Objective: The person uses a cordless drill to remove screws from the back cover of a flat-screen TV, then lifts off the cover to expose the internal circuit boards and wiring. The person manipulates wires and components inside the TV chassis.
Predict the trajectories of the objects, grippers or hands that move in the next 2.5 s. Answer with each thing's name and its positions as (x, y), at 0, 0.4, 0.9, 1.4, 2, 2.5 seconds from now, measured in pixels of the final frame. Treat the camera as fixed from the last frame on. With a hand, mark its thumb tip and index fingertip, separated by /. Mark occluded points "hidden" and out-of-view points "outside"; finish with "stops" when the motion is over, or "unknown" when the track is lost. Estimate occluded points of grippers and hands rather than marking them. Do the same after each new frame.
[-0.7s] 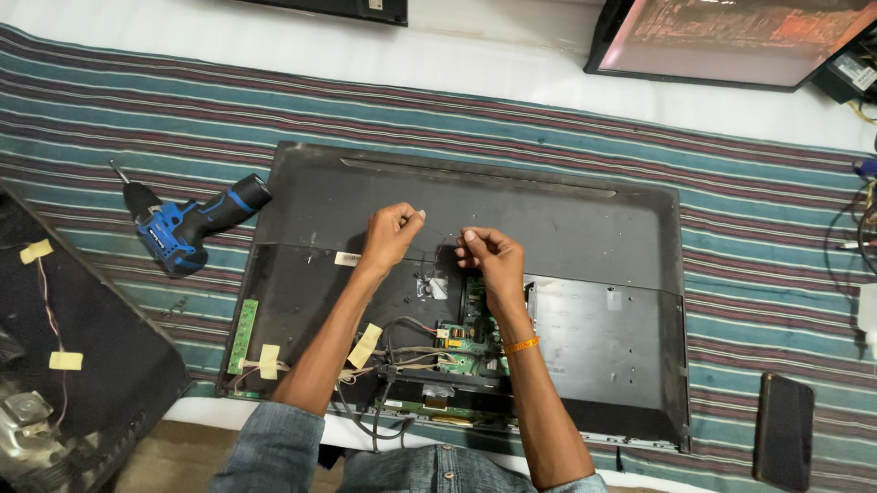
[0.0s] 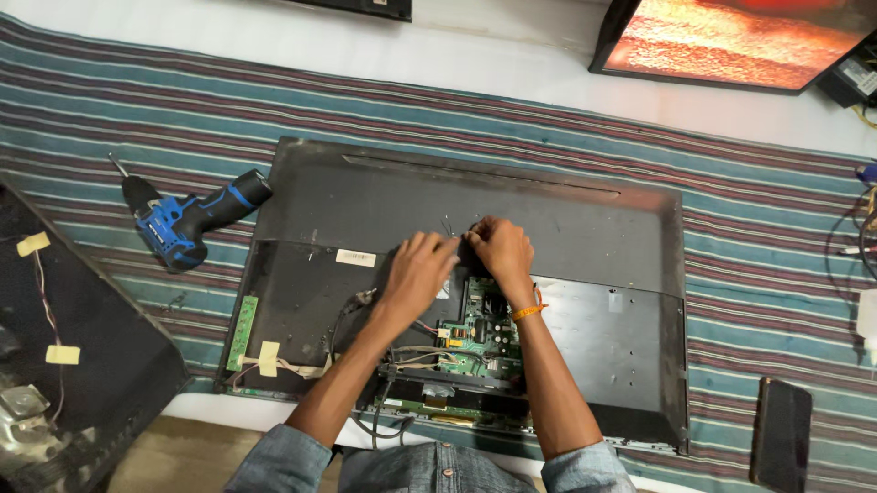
wooden drawer with grey front and metal handle: hidden hidden hidden (520, 435) (518, 444) (515, 486)
left hand: (453, 260)/(450, 241) (462, 271)/(453, 238) (449, 304)/(456, 275) (380, 448)/(384, 431) outside outside
right hand: (467, 235)/(476, 235) (515, 266)/(522, 256) (618, 465)/(622, 455) (582, 433)/(561, 417) (538, 460)/(527, 451) outside

